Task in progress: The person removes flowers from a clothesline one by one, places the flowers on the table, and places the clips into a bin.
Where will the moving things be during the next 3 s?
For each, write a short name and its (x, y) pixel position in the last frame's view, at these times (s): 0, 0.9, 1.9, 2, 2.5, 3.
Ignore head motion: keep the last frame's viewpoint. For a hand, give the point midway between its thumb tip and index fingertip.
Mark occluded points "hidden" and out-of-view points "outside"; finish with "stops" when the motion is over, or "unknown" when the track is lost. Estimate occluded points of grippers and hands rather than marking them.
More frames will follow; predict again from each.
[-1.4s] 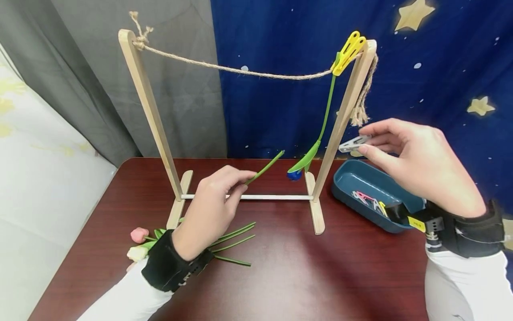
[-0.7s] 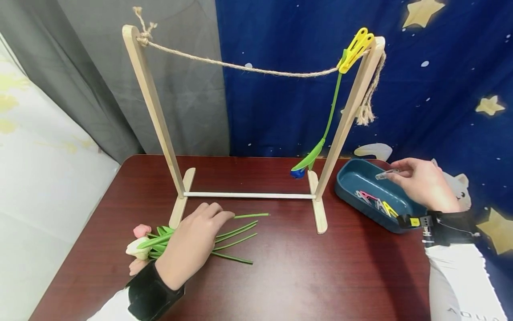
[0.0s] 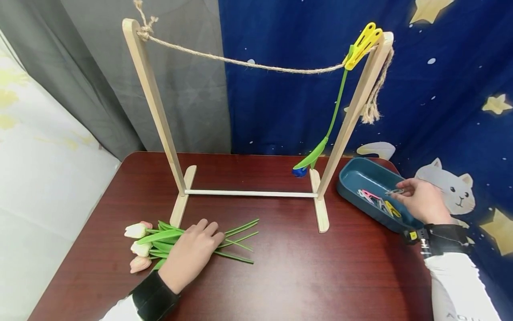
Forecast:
gray clothespin: (396, 192) (391, 205) (387, 206) stops
left hand: (220, 240) (215, 242) (230, 221) (233, 215) (247, 190) (270, 155)
right hand: (399, 192) (397, 204) (399, 186) (400, 179) (406, 143) (404, 87)

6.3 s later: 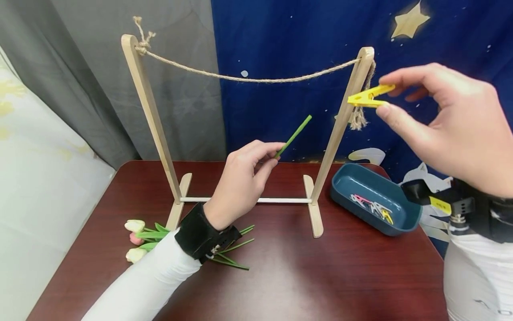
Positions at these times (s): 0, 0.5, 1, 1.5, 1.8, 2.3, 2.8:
blue tulip: (261, 171) (234, 198) (188, 236) (173, 252) (171, 255) (166, 265) (160, 270)
yellow clothespin: (370, 97) (378, 148) (373, 171) (355, 189) (351, 192) (351, 194) hidden
left hand: (285, 154) (258, 196) (229, 225) (215, 232) (213, 237) (215, 243) (215, 244)
right hand: (389, 92) (391, 149) (380, 171) (360, 190) (356, 192) (355, 196) (356, 197)

